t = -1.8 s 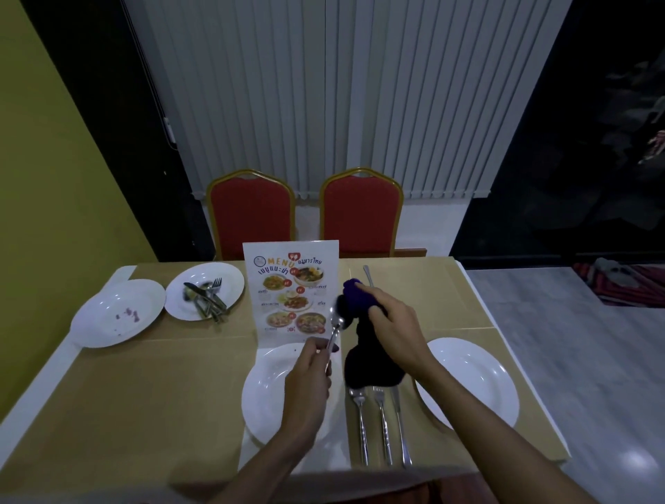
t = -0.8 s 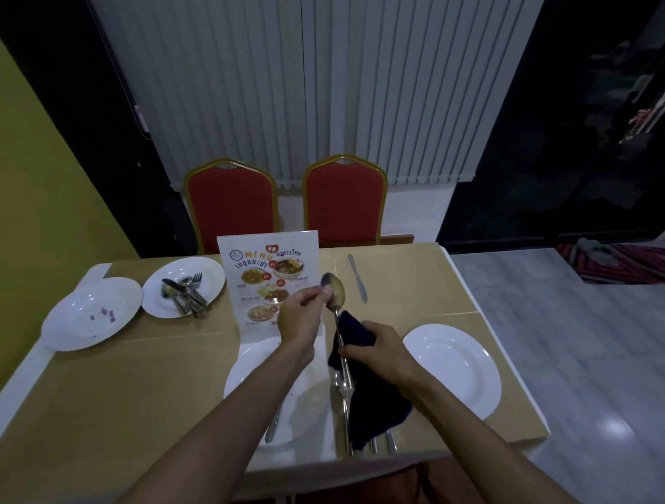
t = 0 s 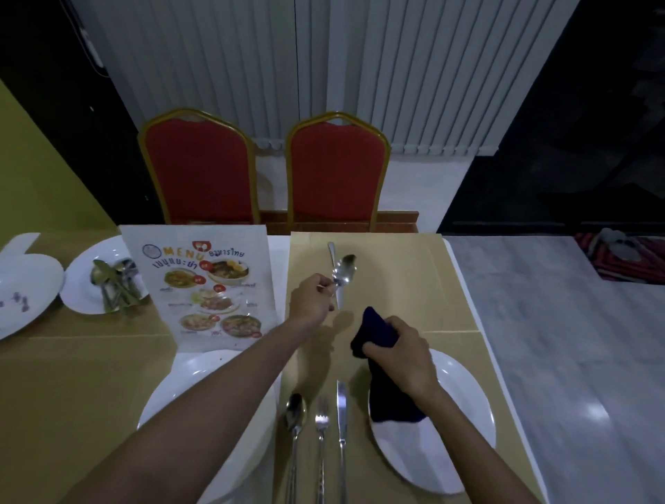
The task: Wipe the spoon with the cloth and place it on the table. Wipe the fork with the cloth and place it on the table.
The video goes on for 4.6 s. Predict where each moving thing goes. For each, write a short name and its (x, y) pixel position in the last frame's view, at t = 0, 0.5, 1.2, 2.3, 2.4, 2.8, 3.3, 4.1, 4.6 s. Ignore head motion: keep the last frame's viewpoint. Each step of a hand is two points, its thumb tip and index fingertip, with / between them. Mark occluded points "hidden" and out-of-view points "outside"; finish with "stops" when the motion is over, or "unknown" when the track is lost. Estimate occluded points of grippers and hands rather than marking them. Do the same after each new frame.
dark blue cloth: (387, 369) (386, 313) (370, 302) (312, 401) (282, 415) (249, 426) (218, 393) (212, 453) (186, 489)
silver spoon: (332, 283) (318, 307) (307, 273) (305, 266) stops
silver fork: hidden hidden hidden (201, 433) (202, 446) outside outside outside outside
left hand: (333, 283)/(335, 286) (318, 301)/(324, 293) (316, 278)/(305, 249) (206, 439)/(214, 433) (221, 440)/(232, 441) (188, 448)/(204, 476) (151, 438)/(155, 463) (164, 443)/(178, 471) (162, 438)/(175, 460)
right hand: (362, 350)/(373, 336) (371, 293)/(380, 281) (356, 283)/(362, 271) (325, 377)/(321, 350) (288, 409)/(276, 375) (268, 436)/(230, 391) (240, 424)/(188, 383) (179, 393)/(185, 375) (145, 419)/(160, 416)

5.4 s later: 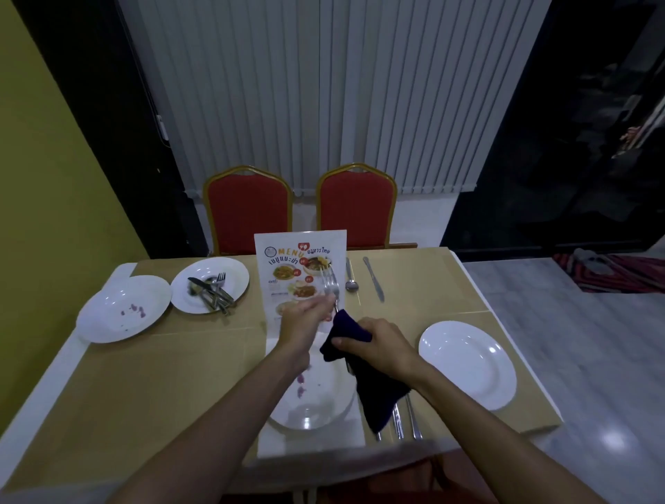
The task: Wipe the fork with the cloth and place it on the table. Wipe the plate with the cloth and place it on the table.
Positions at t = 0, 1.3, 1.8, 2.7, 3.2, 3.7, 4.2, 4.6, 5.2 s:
dark blue cloth: (370, 374) (414, 273) (403, 267) (399, 267) (402, 267) (403, 268) (402, 268) (405, 267) (388, 302)
silver fork: (336, 307) (375, 287) (366, 285) (362, 276) stops
left hand: (333, 293)/(335, 296) (374, 282)/(378, 279) (366, 296)/(364, 268) (370, 279)/(365, 264) (381, 283)/(372, 268) (369, 275)/(354, 266) (372, 279)/(361, 267) (383, 285)/(375, 271) (265, 398)/(246, 404)
right hand: (333, 341)/(340, 348) (412, 283)/(408, 263) (400, 275)/(398, 258) (400, 271)/(396, 257) (401, 272)/(399, 257) (402, 274)/(400, 259) (402, 273)/(399, 258) (406, 274)/(403, 257) (389, 311)/(384, 286)

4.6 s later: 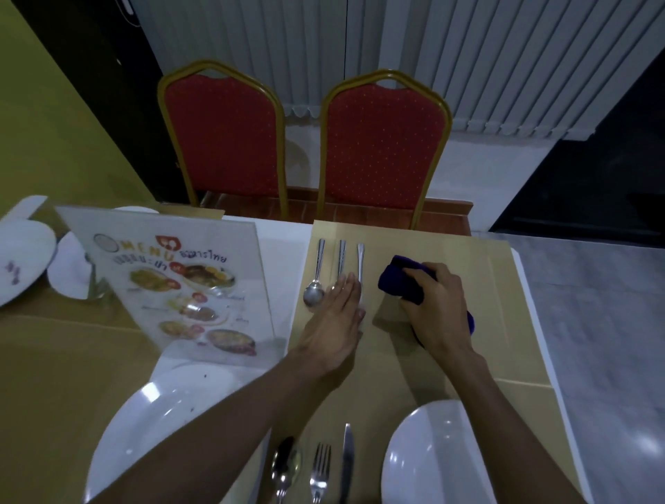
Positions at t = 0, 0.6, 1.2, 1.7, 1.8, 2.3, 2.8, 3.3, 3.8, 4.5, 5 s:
dark blue cloth: (407, 287) (322, 394) outside outside outside hidden outside outside outside outside (548, 398)
white plate: (171, 442) (171, 442) outside outside outside outside outside outside outside outside (442, 313)
left hand: (360, 310)/(356, 278) (98, 481)/(77, 476) outside outside outside outside outside outside outside (219, 499)/(243, 446) (411, 336)/(400, 319)
right hand: (407, 300)/(409, 266) (317, 415)/(321, 356) outside outside outside unknown

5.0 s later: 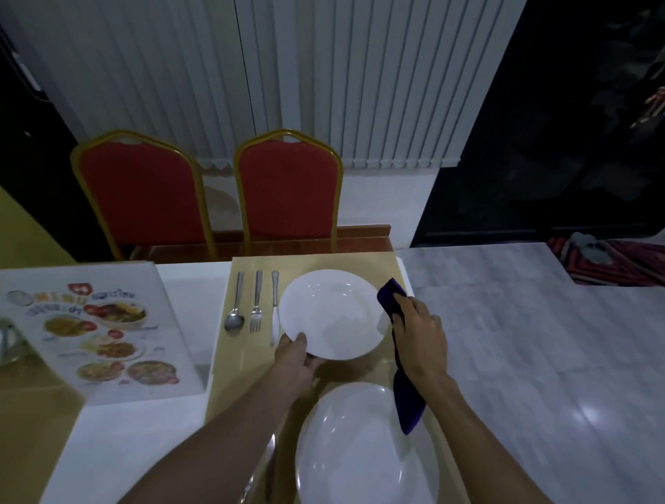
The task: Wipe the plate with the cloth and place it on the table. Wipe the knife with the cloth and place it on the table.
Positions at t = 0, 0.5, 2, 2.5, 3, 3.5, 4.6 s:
dark blue cloth: (403, 358) (395, 351) outside outside outside outside outside
white plate: (335, 314) (344, 299) (338, 301) stops
white plate with cutlery: (4, 323) (4, 323) (4, 323) outside (3, 366) outside outside
left hand: (311, 336)/(304, 326) (323, 317)/(319, 318) outside outside outside (0, 376)/outside outside
right hand: (402, 315)/(400, 293) (394, 312)/(394, 295) outside outside outside outside outside

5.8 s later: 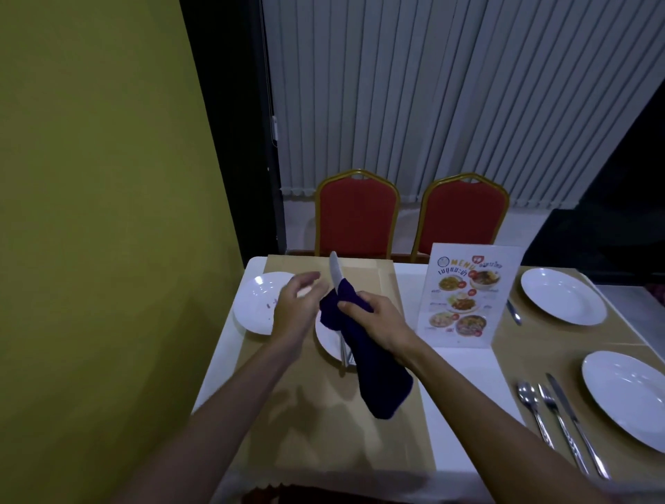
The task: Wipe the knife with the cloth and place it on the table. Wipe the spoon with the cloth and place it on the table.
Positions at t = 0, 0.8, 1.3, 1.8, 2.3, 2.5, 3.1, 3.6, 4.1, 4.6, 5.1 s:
dark blue cloth: (371, 355) (363, 386) (348, 399) (357, 396) (396, 379) (402, 380) (370, 349) (395, 312) (368, 324) (385, 337) (365, 348)
silver table knife: (342, 301) (286, 342) (284, 406) (289, 409) (290, 399) stops
silver spoon: (341, 334) (341, 334) (341, 334) (341, 334) (342, 336) (338, 337) (345, 345) (350, 333) (343, 332) (344, 332) (349, 318)
left hand: (326, 282)/(323, 278) (290, 337)/(292, 342) (291, 410)/(275, 378) (290, 444)/(289, 382) (346, 334)/(340, 329) (339, 340)/(335, 343) (344, 342)/(352, 354) (343, 334)/(357, 342) (336, 333)/(345, 341) (341, 339)/(350, 337) (343, 315)/(344, 323)
right hand: (341, 300)/(339, 304) (335, 349)/(337, 351) (326, 363)/(329, 366) (338, 360)/(340, 362) (384, 342)/(385, 340) (388, 344)/(389, 341) (371, 346)/(356, 322) (398, 295)/(391, 272) (366, 334)/(351, 293) (389, 298)/(372, 280) (345, 299)/(345, 302)

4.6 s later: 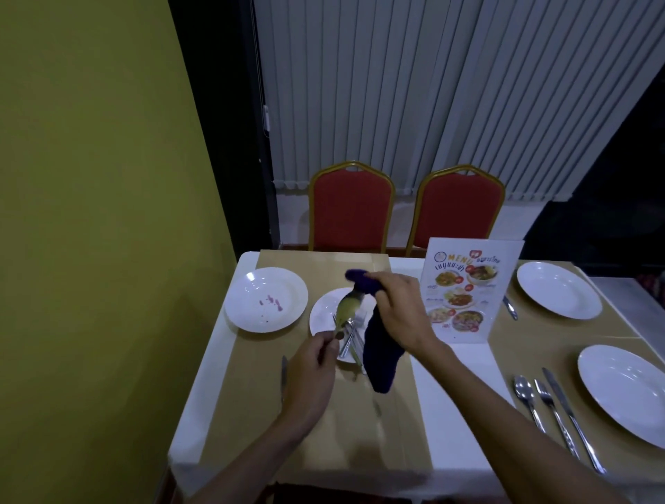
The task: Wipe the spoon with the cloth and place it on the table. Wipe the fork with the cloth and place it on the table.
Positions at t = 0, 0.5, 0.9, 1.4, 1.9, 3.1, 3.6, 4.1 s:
dark blue cloth: (380, 335) (360, 347) (348, 367) (337, 395) (315, 384) (381, 374) (399, 366) (374, 346)
silver spoon: (339, 330) (343, 316) (324, 310) (270, 301) (241, 412) (233, 398) stops
silver fork: (353, 327) (353, 327) (353, 327) (353, 327) (353, 327) (350, 329) (361, 336) (342, 314)
left hand: (335, 338)/(345, 336) (337, 313)/(338, 321) (310, 276)/(308, 276) (268, 288)/(270, 294) (242, 405)/(236, 399) (345, 341)/(343, 339) (354, 356)/(359, 352) (339, 322)/(349, 335)
right hand: (385, 295)/(367, 276) (339, 296)/(339, 299) (317, 325)/(326, 317) (304, 366)/(315, 358) (292, 357)/(302, 350) (375, 342)/(375, 338) (390, 337)/(391, 330) (375, 338)/(356, 314)

